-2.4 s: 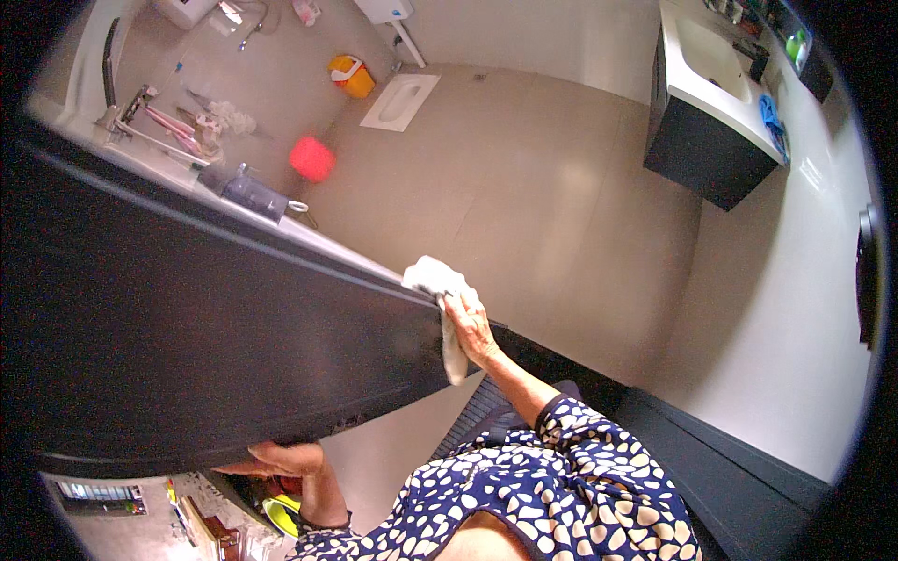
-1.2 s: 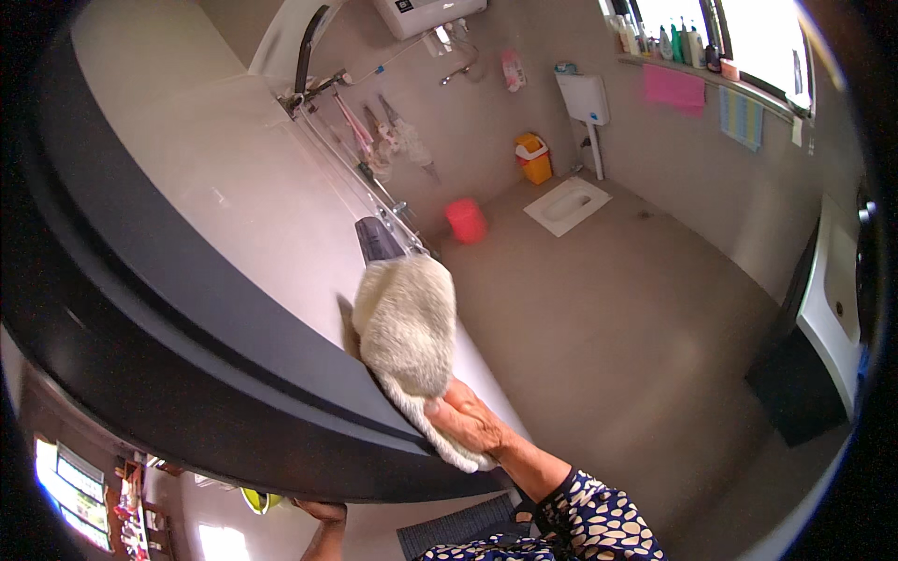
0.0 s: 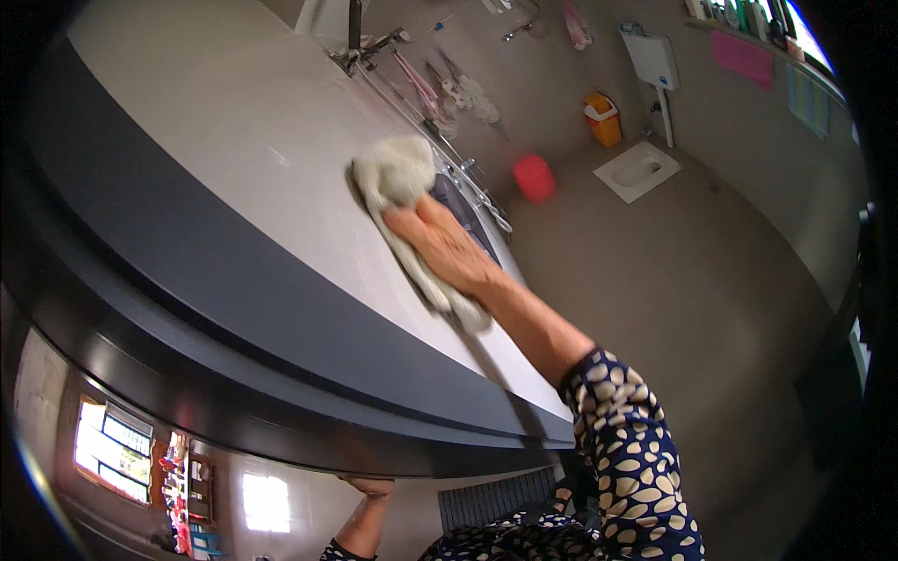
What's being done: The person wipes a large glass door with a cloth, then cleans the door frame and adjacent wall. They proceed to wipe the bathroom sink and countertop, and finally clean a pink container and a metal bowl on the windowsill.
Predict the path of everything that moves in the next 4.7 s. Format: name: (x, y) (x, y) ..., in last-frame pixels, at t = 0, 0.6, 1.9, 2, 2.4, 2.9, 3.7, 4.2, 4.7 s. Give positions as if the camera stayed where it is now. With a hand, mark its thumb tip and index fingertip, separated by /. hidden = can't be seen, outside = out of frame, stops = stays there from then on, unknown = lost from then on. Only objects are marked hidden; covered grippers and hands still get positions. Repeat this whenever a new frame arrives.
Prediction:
off-white cleaning cloth: (401, 196) (424, 272) (557, 402) (561, 419) hidden hidden hidden hidden hidden
left hand: (351, 464)/(343, 426) (330, 462)/(329, 425) (386, 476)/(358, 466) (472, 471)/(459, 460) (575, 439)/(584, 434) (584, 430)/(579, 412) (658, 405)/(650, 388) (773, 461)/(785, 448) unknown
right hand: (386, 216)/(381, 201) (439, 352)/(404, 318) (535, 425)/(538, 418) (549, 433)/(551, 431) unknown

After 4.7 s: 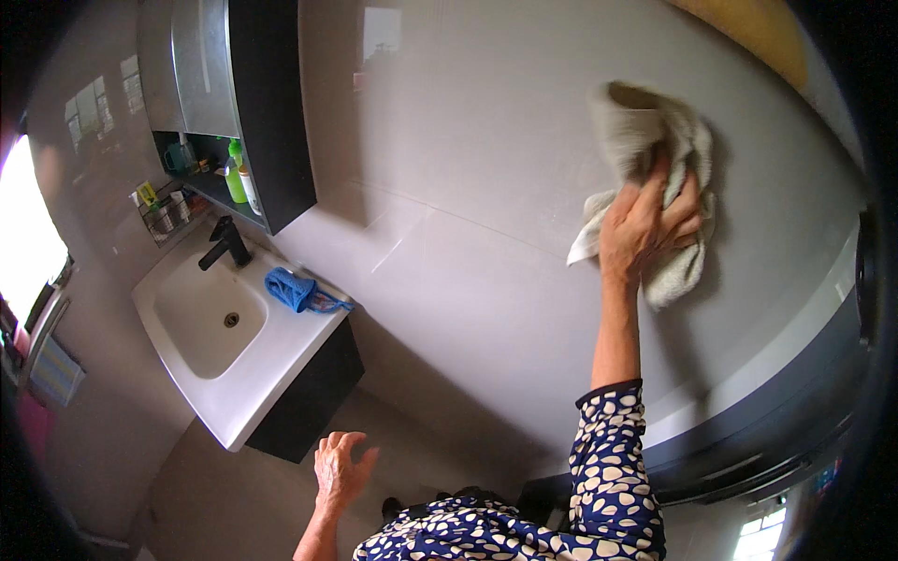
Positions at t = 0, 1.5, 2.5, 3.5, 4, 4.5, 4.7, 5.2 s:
off-white cleaning cloth: (652, 175) (773, 228) (810, 232) (551, 44) (428, 207) (382, 118) (392, 191) (474, 317)
left hand: (375, 454)/(362, 441) (576, 287)/(541, 221) (575, 287)/(539, 223) (497, 287)/(432, 235) (504, 299)/(438, 249) (494, 297)/(431, 246) (457, 314)/(407, 270) (344, 375)/(314, 343)
right hand: (624, 175)/(639, 152) (729, 207)/(759, 190) (789, 207)/(791, 223) (507, 54)/(498, 42) (401, 216)/(405, 211) (356, 134)/(354, 128) (369, 205)/(366, 196) (458, 336)/(456, 329)

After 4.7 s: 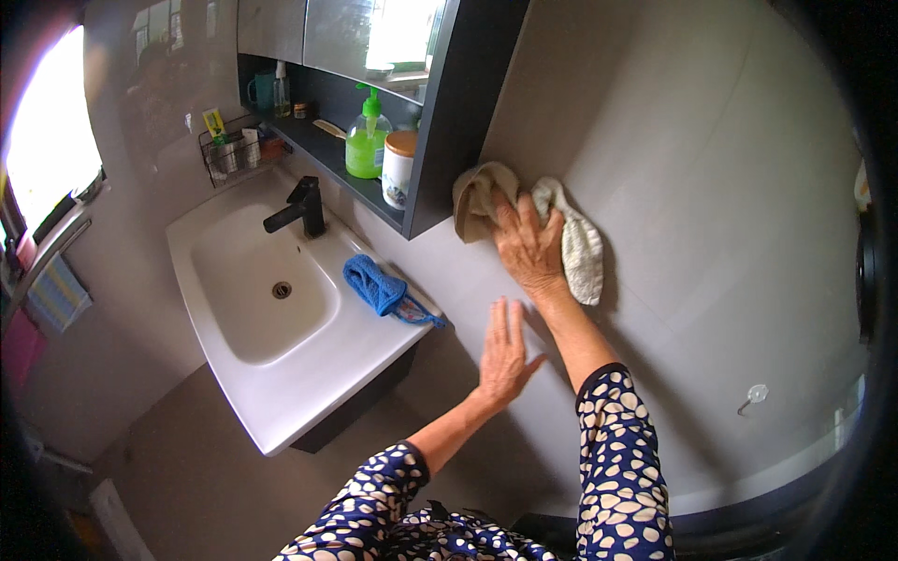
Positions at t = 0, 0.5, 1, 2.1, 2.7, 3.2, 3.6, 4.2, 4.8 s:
off-white cleaning cloth: (530, 222) (544, 356) (503, 299) (581, 412) (595, 342) (492, 241) (603, 319) (732, 409) (684, 454)
left hand: (543, 358)/(515, 304) (399, 381)/(378, 342) (374, 399)/(356, 355) (352, 398)/(340, 353) (350, 421)/(326, 369) (347, 424)/(325, 377) (338, 413)/(327, 368) (337, 423)/(335, 389) (378, 469)/(368, 442)
right hand: (501, 227)/(499, 215) (524, 370)/(523, 362) (478, 307)/(475, 299) (565, 426)/(563, 414) (577, 352)/(572, 346) (462, 254)/(462, 224) (580, 329)/(585, 308) (717, 402)/(730, 394) (681, 435)/(680, 434)

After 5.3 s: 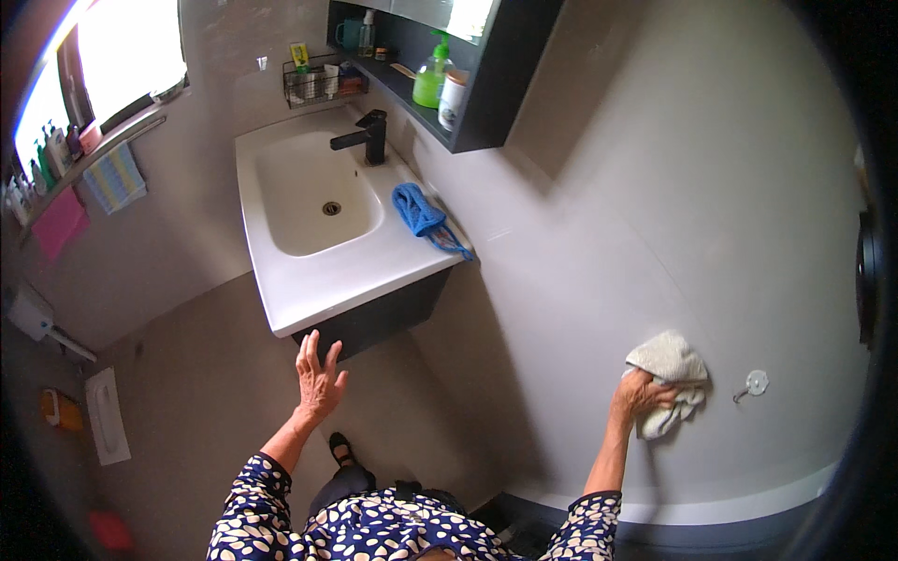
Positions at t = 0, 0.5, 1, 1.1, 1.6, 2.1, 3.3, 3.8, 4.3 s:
off-white cleaning cloth: (666, 376) (556, 217) (505, 209) (507, 240) (409, 309) (377, 257) (311, 284) (303, 240) (342, 219)
left hand: (343, 375)/(338, 345) (296, 303)/(282, 273) (308, 307)/(295, 278) (304, 303)/(290, 277) (296, 309)/(285, 283) (306, 309)/(287, 274) (281, 373)/(278, 368) (224, 377)/(223, 377) (215, 314)/(219, 314)
right hand: (647, 362)/(664, 356) (532, 223)/(528, 209) (484, 218)/(483, 217) (492, 252)/(491, 249) (404, 300)/(402, 289) (368, 250)/(369, 238) (302, 296)/(304, 289) (301, 239)/(298, 227) (338, 219)/(344, 212)

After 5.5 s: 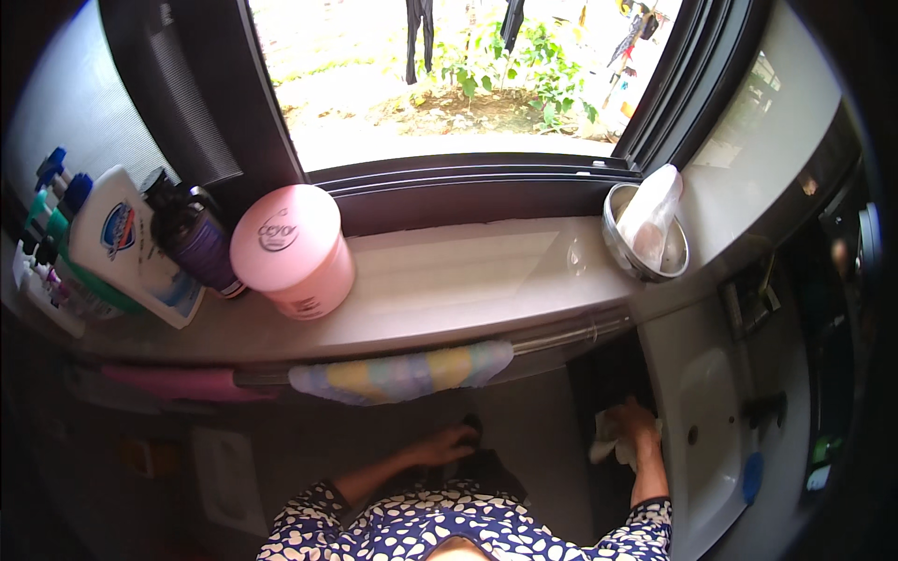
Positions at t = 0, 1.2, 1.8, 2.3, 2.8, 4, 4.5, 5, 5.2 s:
off-white cleaning cloth: (616, 435) (341, 218) (258, 273) (297, 232) (303, 227) (448, 331) (356, 424) (364, 504) (381, 494)
round pink lidded container: (295, 252) (334, 221) (363, 241) (386, 257) (411, 259) (367, 320) (366, 416) (416, 476) (409, 462)
left hand: (471, 453)/(476, 433) (321, 307)/(248, 269) (364, 291)/(315, 249) (393, 296)/(330, 236) (396, 312)/(321, 240) (386, 476)/(310, 381) (360, 498)/(349, 420) (373, 497)/(370, 423) (346, 429)/(389, 418)
right hand: (611, 428)/(614, 407) (356, 199)/(364, 132) (275, 300)/(235, 279) (282, 218)/(275, 187) (299, 218)/(305, 196) (438, 357)/(440, 308) (373, 448)/(348, 401) (398, 523)/(365, 512) (395, 536)/(373, 533)

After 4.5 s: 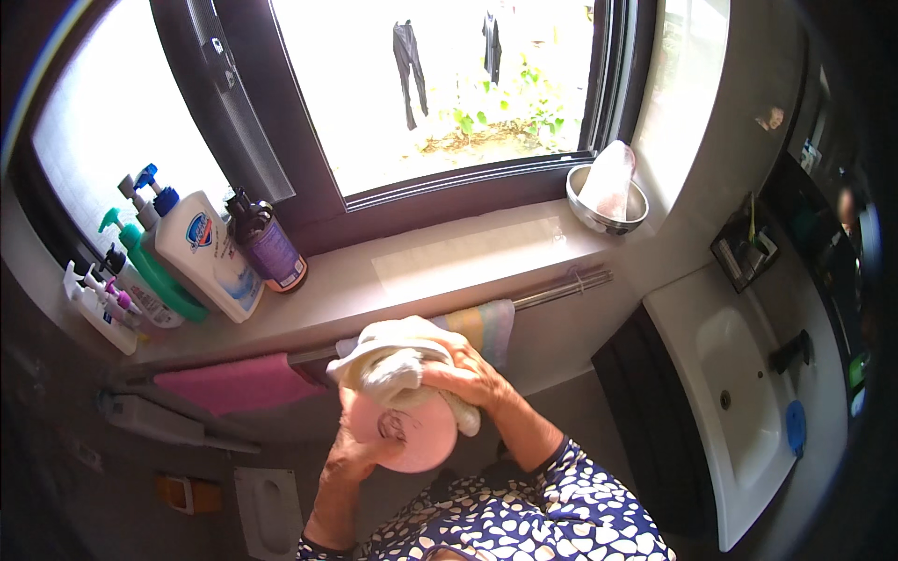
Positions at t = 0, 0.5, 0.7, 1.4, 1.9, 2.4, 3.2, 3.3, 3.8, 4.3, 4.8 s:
off-white cleaning cloth: (397, 365) (405, 445) (422, 443) (465, 398) (415, 387) (393, 370) (401, 359) (411, 347) (509, 212) (350, 272) (394, 268)
round pink lidded container: (404, 425) (444, 486) (437, 472) (412, 423) (405, 440) (366, 414) (337, 400) (324, 395) (346, 411) (322, 419) (303, 376)
left hand: (401, 447)/(390, 376) (415, 457)/(409, 391) (387, 397)/(426, 391) (404, 438)/(373, 379) (384, 436)/(395, 394) (334, 416)/(363, 393) (299, 412)/(334, 375) (286, 409)/(323, 371) (311, 419)/(338, 394) (290, 429)/(308, 407) (254, 385)/(296, 354)
right hand: (413, 382)/(390, 349) (440, 467)/(407, 449) (438, 495)/(415, 483) (446, 447)/(464, 394) (419, 421)/(410, 376) (394, 419)/(395, 380) (399, 367)/(399, 338) (420, 354)/(423, 320) (498, 246)/(510, 212) (370, 302)/(347, 302) (391, 278)/(397, 252)

